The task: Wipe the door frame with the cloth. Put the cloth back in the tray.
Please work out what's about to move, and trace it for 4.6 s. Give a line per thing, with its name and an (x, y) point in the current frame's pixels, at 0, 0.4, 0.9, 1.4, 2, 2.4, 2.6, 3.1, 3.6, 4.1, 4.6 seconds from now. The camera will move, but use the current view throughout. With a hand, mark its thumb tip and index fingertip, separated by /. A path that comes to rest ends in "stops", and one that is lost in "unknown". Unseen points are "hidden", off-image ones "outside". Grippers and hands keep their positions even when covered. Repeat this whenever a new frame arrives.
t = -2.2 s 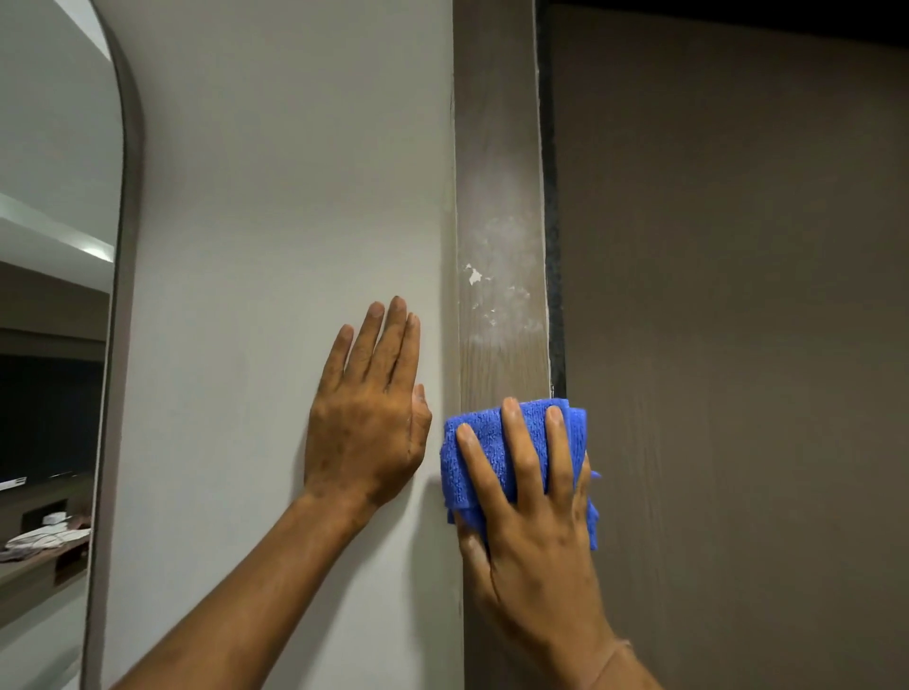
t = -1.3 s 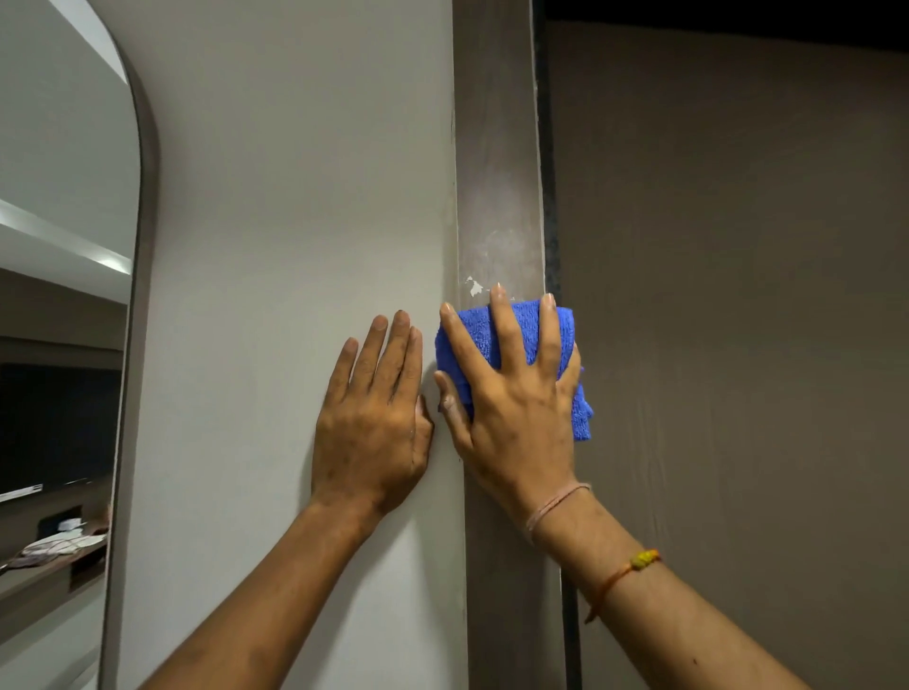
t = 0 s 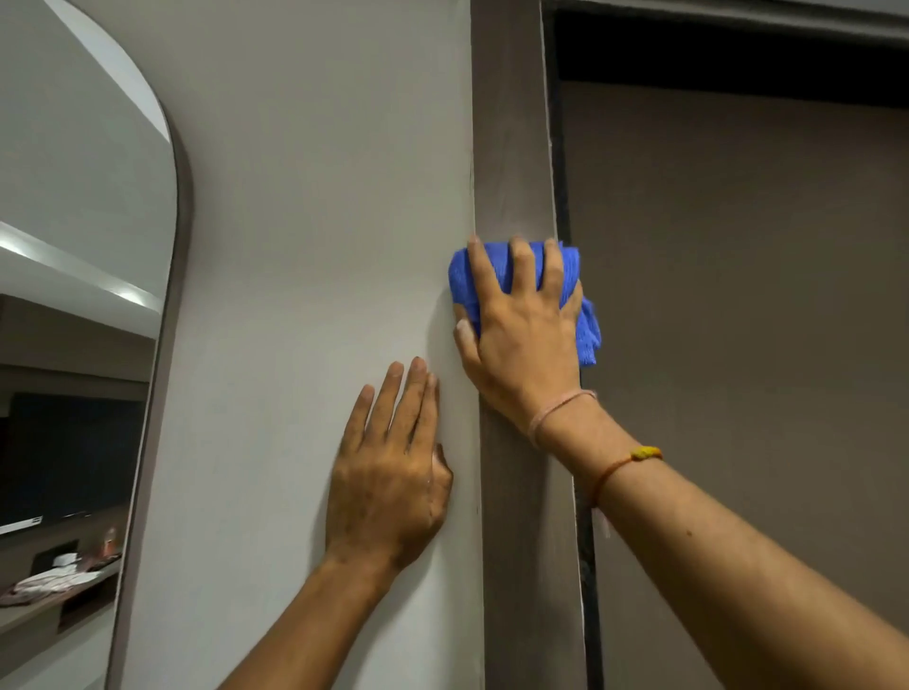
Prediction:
blue cloth: (521, 299) (523, 357) (521, 349) (519, 265) (519, 277) (522, 326) (521, 291) (520, 272) (517, 301) outside hidden
left hand: (429, 449)/(423, 380) (434, 328)/(407, 261) (436, 333)/(410, 267) (432, 330)/(409, 268) (431, 336)/(407, 272) (430, 339)/(407, 273) (431, 339)/(407, 276) (429, 341)/(407, 279) (422, 349)/(402, 287) outside unknown
right hand: (459, 314)/(478, 244) (455, 374)/(477, 301) (454, 377)/(478, 296) (455, 273)/(475, 204) (457, 287)/(477, 219) (457, 345)/(474, 272) (456, 298)/(481, 229) (459, 278)/(482, 210) (455, 316)/(477, 246) outside unknown

